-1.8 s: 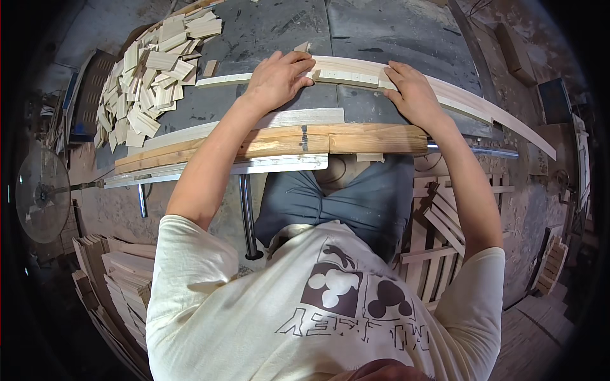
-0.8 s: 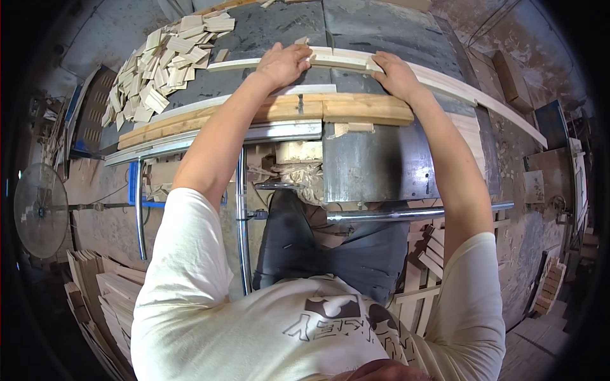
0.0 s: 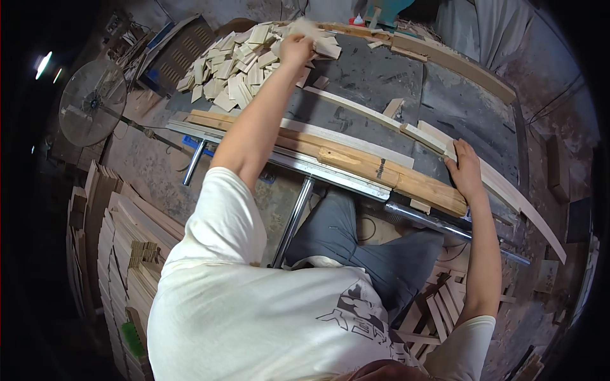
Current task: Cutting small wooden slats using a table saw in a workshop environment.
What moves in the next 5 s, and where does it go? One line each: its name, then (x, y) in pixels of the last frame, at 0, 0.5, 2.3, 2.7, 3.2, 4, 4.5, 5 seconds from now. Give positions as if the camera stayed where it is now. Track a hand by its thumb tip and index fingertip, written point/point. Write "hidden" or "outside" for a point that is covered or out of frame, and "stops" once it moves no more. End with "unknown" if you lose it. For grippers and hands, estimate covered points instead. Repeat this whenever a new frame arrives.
long pale wooden strip: (498, 181) (497, 164) (495, 174) (492, 176) (497, 182) (497, 170) (487, 164) (491, 168)
small wooden slat: hidden hidden (408, 110) (398, 108) (340, 37) hidden hidden hidden
left hand: (317, 42)/(317, 43) (366, 102)/(368, 91) (389, 113)/(396, 107) (401, 116)/(405, 110) (338, 45)/(337, 46) (380, 117)/(384, 102) (389, 121)/(399, 113) (388, 117)/(396, 112)
right hand: (449, 158)/(455, 140) (447, 131)/(445, 125) (443, 144)/(449, 128) (447, 155)/(454, 139) (450, 158)/(457, 140) (445, 140)/(446, 136) (428, 138)/(434, 127) (447, 153)/(455, 136)

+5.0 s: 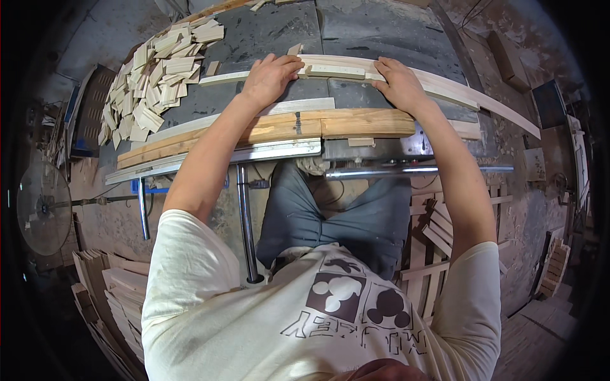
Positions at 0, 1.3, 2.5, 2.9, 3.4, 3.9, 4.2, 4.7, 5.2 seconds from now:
long pale wooden strip: (431, 79) (441, 92) (425, 80) (414, 74) (422, 79) (419, 62) (417, 74) (435, 87) (440, 81)
sliding saw table with wooden fence: (316, 89) (321, 95) (319, 92) (318, 92) (317, 88) (313, 65) (312, 80) (321, 92) (327, 93)
small wooden slat: hidden hidden hidden hidden hidden (309, 42) (303, 56) (299, 45) hidden
left hand: (294, 74)/(302, 64) (306, 58)/(303, 49) (294, 80)/(290, 58) (296, 79)/(301, 66) (297, 74)/(302, 64) (292, 54)/(297, 45) (296, 65)/(299, 57) (287, 49)/(286, 45) (236, 71)/(234, 64)
right hand: (376, 82)/(377, 61) (385, 90)/(385, 67) (356, 74)/(356, 67) (353, 80)/(353, 63) (371, 80)/(372, 61) unknown

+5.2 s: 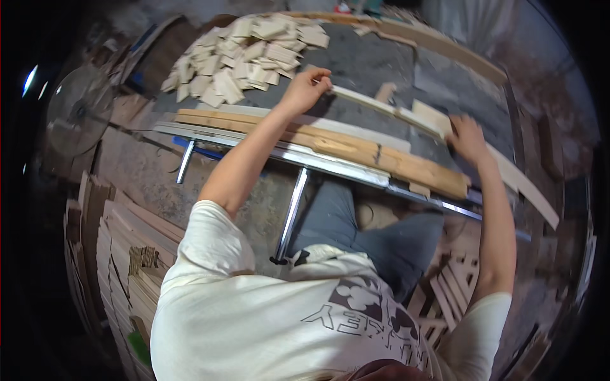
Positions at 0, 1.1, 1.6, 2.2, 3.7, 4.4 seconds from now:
long pale wooden strip: (492, 155) (476, 145) (477, 149) (481, 142) (484, 139) (469, 141)
sliding saw table with wooden fence: (396, 131) (391, 130) (388, 122) (392, 113) (396, 126) (393, 125)
left hand: (330, 80)/(329, 72) (380, 108)/(388, 99) (377, 103)/(384, 97) (379, 98)/(383, 91) (371, 104)/(375, 90) (381, 107)/(388, 98)
right hand: (450, 135)/(452, 121) (434, 133)/(439, 117) (436, 133)/(442, 117) (434, 124)/(440, 109) (442, 116)/(440, 111) (420, 125)/(427, 108)

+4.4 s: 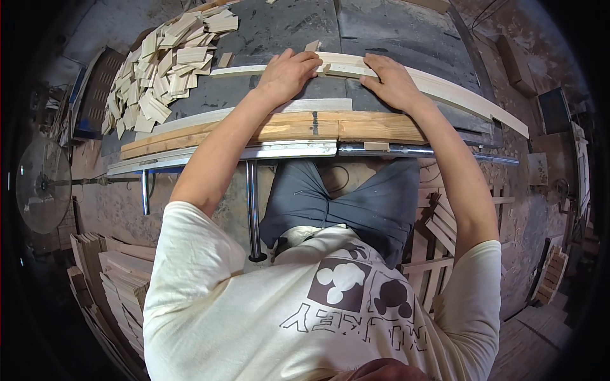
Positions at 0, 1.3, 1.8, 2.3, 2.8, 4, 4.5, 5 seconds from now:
long pale wooden strip: (426, 82) (426, 75) (437, 99) (451, 102) (437, 74) (434, 83) (445, 83) (432, 90)
sliding saw table with wooden fence: (334, 89) (332, 74) (338, 100) (340, 102) (337, 90) (336, 86) (343, 80) (332, 96)
small wooden slat: hidden (322, 50) (340, 66) (199, 39) hidden hidden hidden hidden
small wooden slat: hidden hidden hidden hidden hidden hidden (340, 51) (331, 61)
left hand: (314, 73)/(320, 61) (313, 60)/(316, 54) (328, 68)/(328, 57) (206, 38)/(208, 37) (304, 63)/(302, 46) (316, 69)/(321, 59) (322, 63)/(325, 53) (330, 67)/(331, 59)
right hand: (365, 79)/(368, 58) (388, 70)/(389, 53) (405, 96)/(402, 75) (410, 99)/(409, 77) (387, 64)/(385, 59) (393, 82)/(396, 62) (396, 77)/(400, 57) (402, 94)/(403, 73)

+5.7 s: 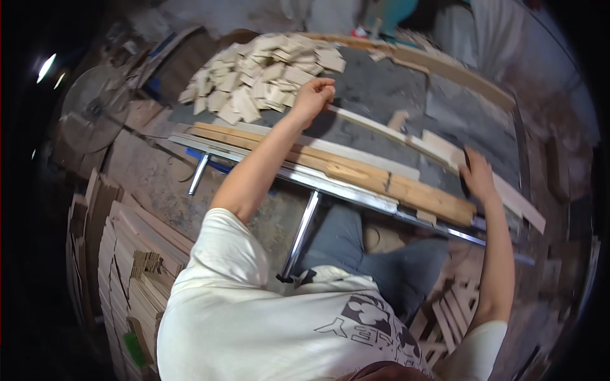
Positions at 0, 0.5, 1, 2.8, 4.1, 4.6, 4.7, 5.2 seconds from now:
long pale wooden strip: (489, 177) (474, 159) (470, 158) (477, 171) (467, 156) (463, 151) (465, 154) (464, 148)
sliding saw table with wooden fence: (404, 156) (404, 156) (403, 149) (399, 152) (401, 148) (400, 146) (400, 148) (398, 134)
left hand: (332, 87)/(333, 82) (378, 126)/(381, 108) (389, 132)/(396, 123) (402, 123)/(404, 117) (390, 134)/(395, 115) (390, 128)/(398, 120) (390, 128)/(397, 121) (389, 118)/(395, 111)
right hand: (463, 165)/(465, 148) (438, 144)/(440, 137) (428, 149)/(435, 136) (447, 165)/(452, 148) (428, 144)/(433, 133) (449, 159)/(456, 141) (449, 161)/(456, 143) (445, 146)/(451, 132)

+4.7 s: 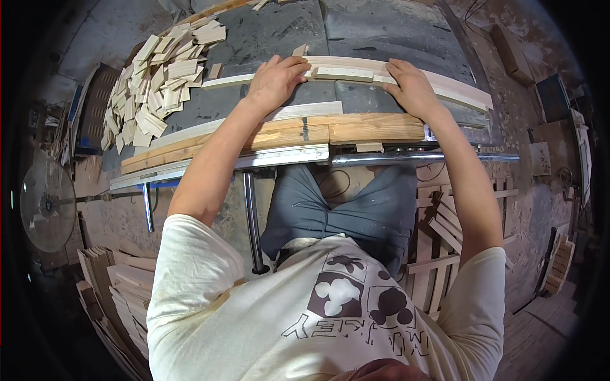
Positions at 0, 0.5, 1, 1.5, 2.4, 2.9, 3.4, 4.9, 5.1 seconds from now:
long pale wooden strip: (402, 71) (400, 65) (394, 66) (410, 80) (414, 64) (391, 72) (391, 68) (414, 82) (412, 80)
sliding saw table with wooden fence: (324, 91) (318, 76) (315, 78) (330, 97) (328, 95) stops
small wooden slat: hidden hidden (308, 54) (326, 64) (233, 90) (189, 110) stops
small wooden slat: hidden hidden hidden hidden hidden hidden hidden (322, 60) (241, 51)
left hand: (303, 76)/(309, 65) (301, 64)/(305, 55) (294, 67)/(296, 59) (319, 70)/(321, 57) (195, 102)/(192, 94) (302, 85)/(303, 64) (301, 77)/(307, 65) (311, 65)/(311, 54) (239, 62)/(239, 61)
right hand: (387, 84)/(388, 63) (377, 71)/(380, 52) (370, 70)/(372, 52) (396, 90)/(396, 69) (390, 64)/(385, 58) (355, 77)/(358, 66) (387, 85)/(386, 63) (392, 90)/(389, 69) (392, 89)/(392, 66)

